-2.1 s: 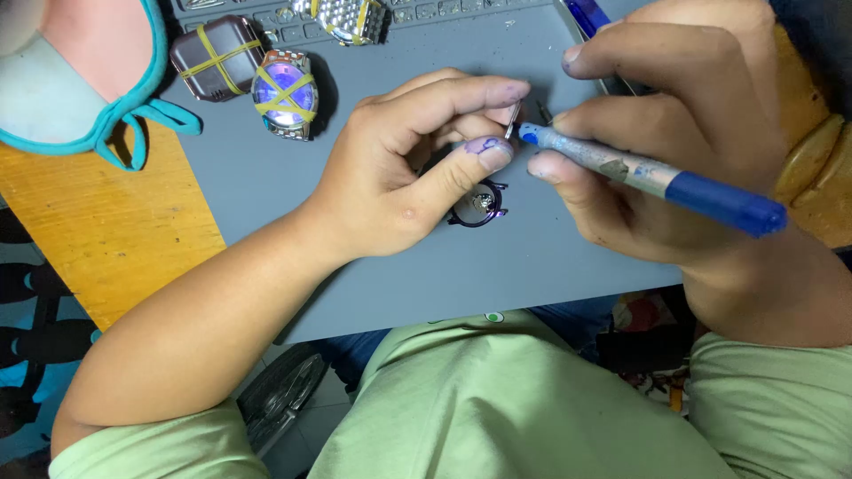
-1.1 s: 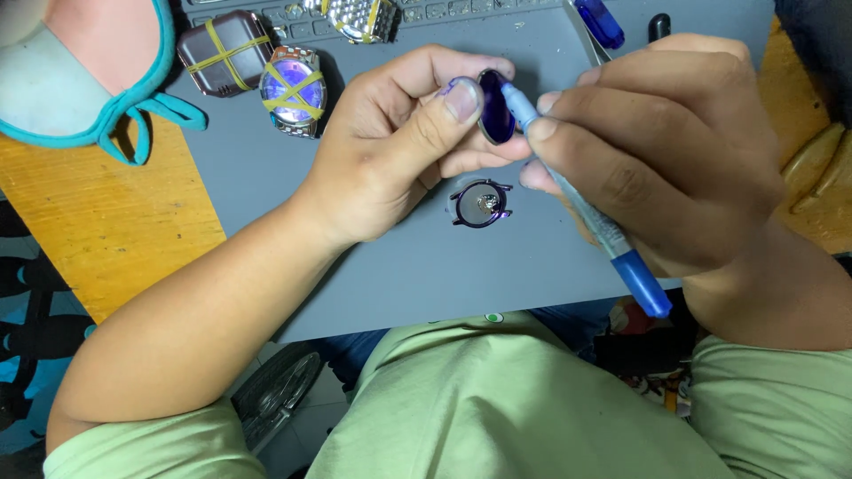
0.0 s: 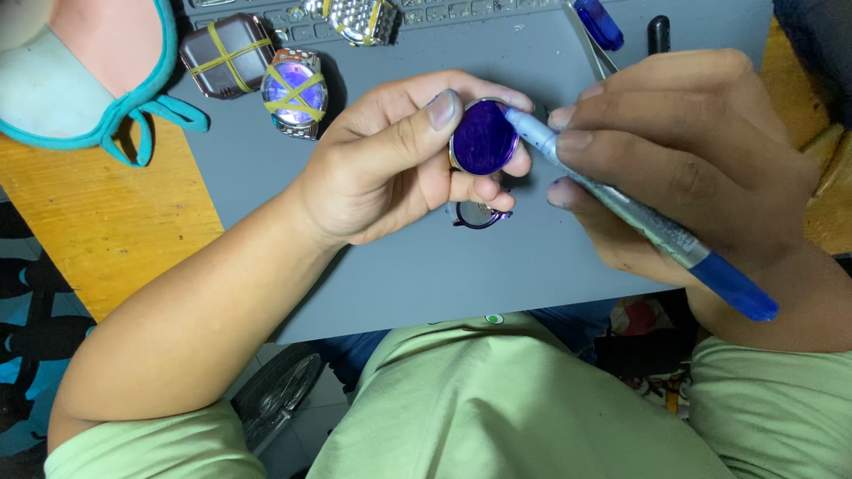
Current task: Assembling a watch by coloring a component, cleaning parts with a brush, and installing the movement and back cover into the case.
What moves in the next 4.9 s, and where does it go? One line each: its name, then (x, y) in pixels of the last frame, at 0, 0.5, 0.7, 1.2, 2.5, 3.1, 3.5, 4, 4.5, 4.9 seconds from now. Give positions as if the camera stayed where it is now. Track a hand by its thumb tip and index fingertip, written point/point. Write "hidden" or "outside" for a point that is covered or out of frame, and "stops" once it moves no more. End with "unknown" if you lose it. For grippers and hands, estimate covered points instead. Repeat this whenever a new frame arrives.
blue marker pen: (639, 216) (686, 230) (689, 232) (683, 233) (677, 242) (659, 254) (655, 250) (652, 256) (646, 259) (651, 249)
left hand: (451, 105)/(516, 95) (462, 116)/(525, 114) stops
right hand: (549, 175)/(567, 158) (553, 190)/(585, 163) (554, 198)/(585, 165) (542, 199)/(576, 176) (544, 210)/(578, 180) (530, 228)/(552, 200) (530, 220)/(557, 190) (528, 234)/(548, 202) (523, 232)/(543, 201) (531, 226)/(553, 188)

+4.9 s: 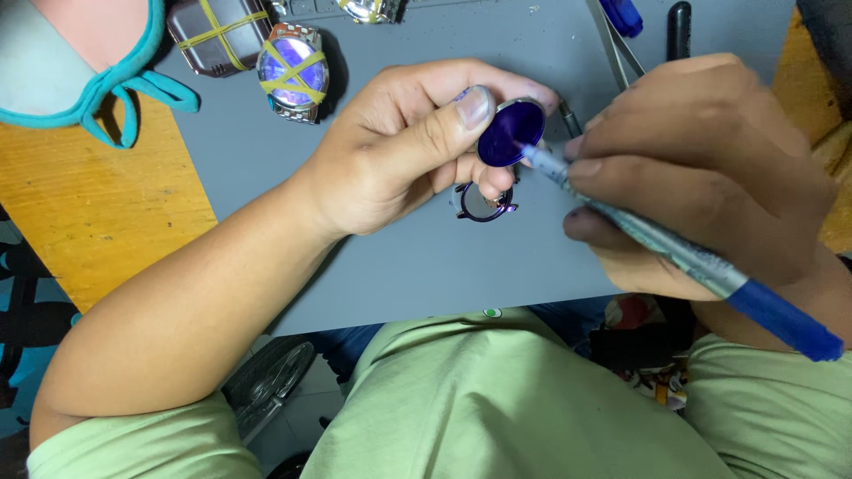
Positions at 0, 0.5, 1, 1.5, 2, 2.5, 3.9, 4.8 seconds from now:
blue marker pen: (676, 250) (664, 253) (658, 258) (646, 261) (644, 260) (647, 262) (661, 239) (672, 238)
right hand: (546, 223)/(574, 183) (536, 227)/(565, 191) (535, 229)/(554, 198) (531, 230)/(549, 198) (529, 231)/(549, 198) (531, 233)/(549, 203) (537, 196)/(575, 173) (549, 187)/(585, 165)

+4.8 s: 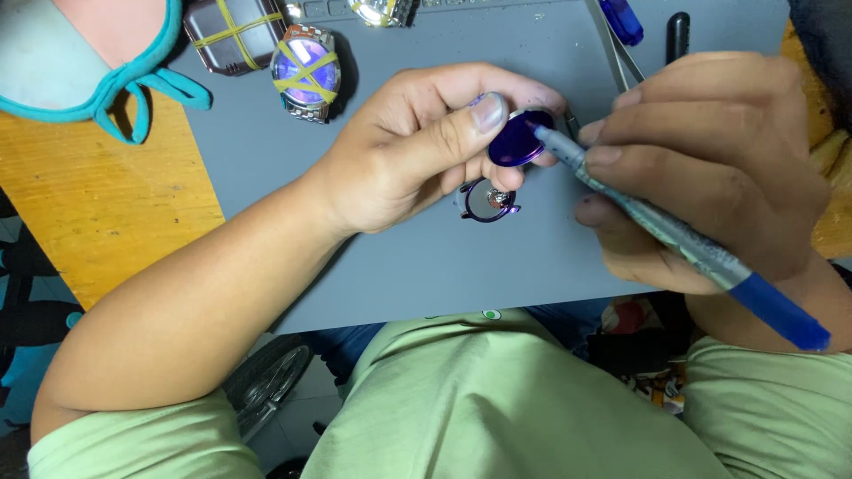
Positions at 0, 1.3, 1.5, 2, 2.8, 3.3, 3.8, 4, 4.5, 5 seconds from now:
blue marker pen: (679, 236) (661, 251) (648, 248) (648, 244) (649, 235) (650, 253) (671, 251) (657, 255) (695, 252) (797, 155)
right hand: (556, 185)/(594, 163) (542, 219)/(574, 189) (536, 212)/(562, 190) (540, 201)/(568, 176) (541, 196)/(575, 174) (533, 228)/(549, 198) (543, 223)/(571, 189) (539, 234)/(556, 199) (555, 218)/(590, 190) (738, 154)/(751, 145)

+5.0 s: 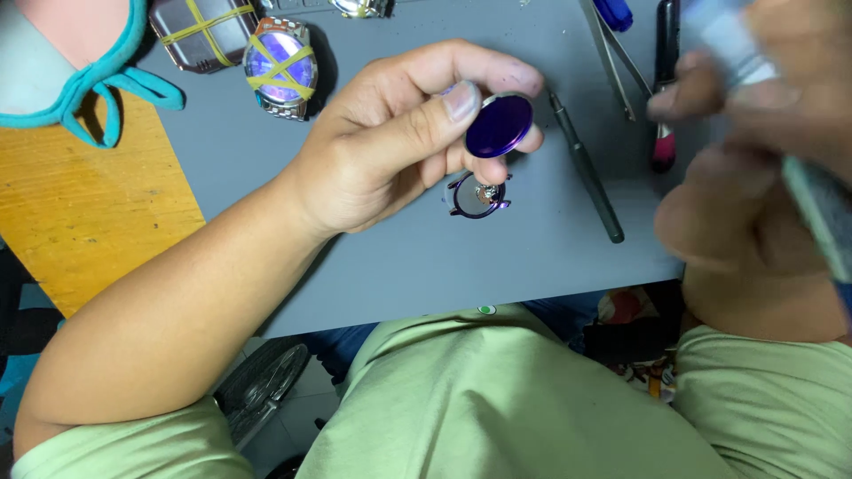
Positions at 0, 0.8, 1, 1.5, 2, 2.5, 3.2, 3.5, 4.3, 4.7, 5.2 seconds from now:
blue marker pen: (779, 140) (673, 26) (705, 48) (676, 99) outside (851, 59) (715, 76) (704, 78) (751, 22) outside (659, 34)
translucent blue marker cap: (612, 12) (628, 40) (619, 59) (551, 132) (529, 108) (527, 108) (524, 129) (524, 125) (598, 86) (633, 90) (642, 126)
purple round watch back cover: (498, 126) (473, 103) (463, 115) (468, 149) (449, 138) (452, 136) (461, 163) (466, 165) (478, 172) stops
left hand: (461, 100)/(526, 84) (426, 63)/(520, 76) (406, 53)/(519, 70) (514, 184)/(535, 148) (498, 151)/(518, 124) (500, 148)/(521, 121) (501, 158)/(522, 133) (499, 152)/(513, 123) (466, 164)/(469, 116) (475, 206)/(476, 142) outside
right hand: (722, 140)/(733, 130) (605, 46)/(619, 6) (602, 80)/(648, 29) (541, 137)/(644, 98) outside/(820, 2) (796, 84)/(731, 30) (581, 114)/(613, 94) (577, 104)/(611, 96) (655, 29)/(674, 38) (673, 7)/(696, 9) (648, 68)/outside

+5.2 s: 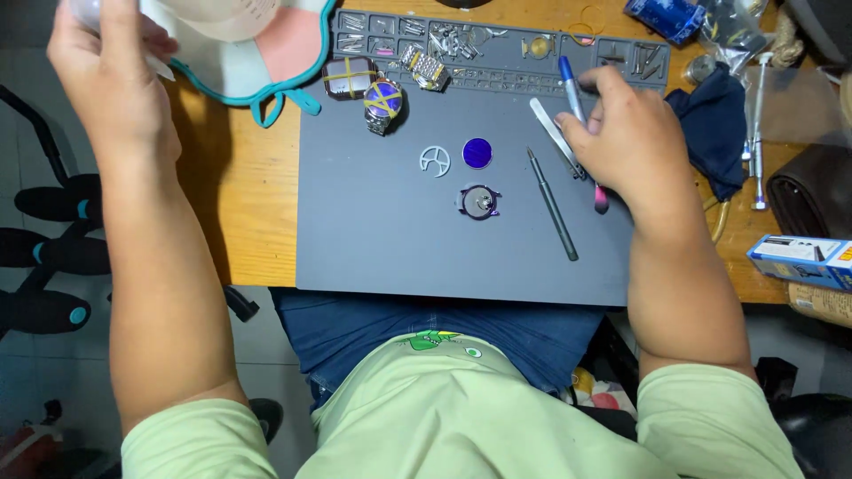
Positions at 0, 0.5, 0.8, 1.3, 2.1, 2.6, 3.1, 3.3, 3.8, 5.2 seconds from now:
translucent blue marker cap: (573, 148) (581, 168) stops
purple watch case with movement: (478, 202) (478, 202) (478, 202) (478, 202) (478, 202) (478, 202) (478, 202) (478, 202) (478, 202) (484, 182)
clear plastic measuring jug: (213, 13) (222, 11) (452, 208) (621, 368) (623, 357) (459, 197) outside (199, 6) (249, 44) (249, 44)
left hand: outside (181, 93)/(184, 106) (320, 359)/(282, 346) outside outside (265, 323)/(250, 291) (77, 62)/(105, 97) (82, 67)/(111, 94) unknown
right hand: (571, 118)/(588, 83) (586, 84)/(598, 63) (597, 77)/(606, 50) (601, 71)/(610, 48) (605, 76)/(617, 43) (606, 86)/(616, 43) (603, 75)/(602, 40) (581, 90)/(583, 60) (544, 137)/(533, 103) (510, 175)/(506, 127)

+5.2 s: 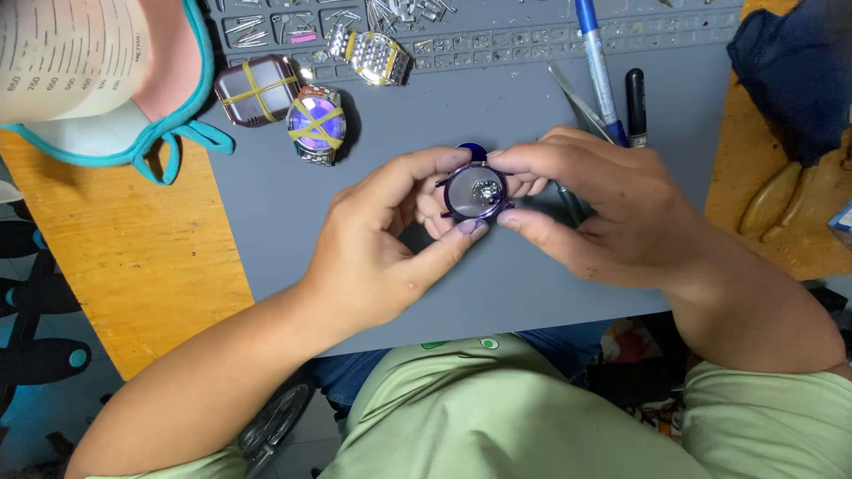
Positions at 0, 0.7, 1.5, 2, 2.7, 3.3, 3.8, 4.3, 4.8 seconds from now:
purple watch case with movement: (474, 193) (481, 191) (480, 196) (479, 196) (481, 198) (482, 196) (427, 161) (378, 130) (403, 140)
left hand: (469, 233)/(461, 158) (463, 228)/(470, 162) (461, 226)/(476, 169) (461, 227)/(476, 168) (459, 228)/(478, 172) (457, 228)/(473, 170) (398, 174)/(418, 125) (342, 148)/(363, 89) (370, 165)/(388, 110)
right hand: (508, 220)/(498, 161) (493, 196)/(494, 181) (499, 199)/(491, 187) (495, 200)/(494, 189) (501, 201)/(488, 194) (538, 156)/(536, 122) (483, 171)/(482, 112) (438, 226)/(398, 184) (423, 207)/(399, 193)

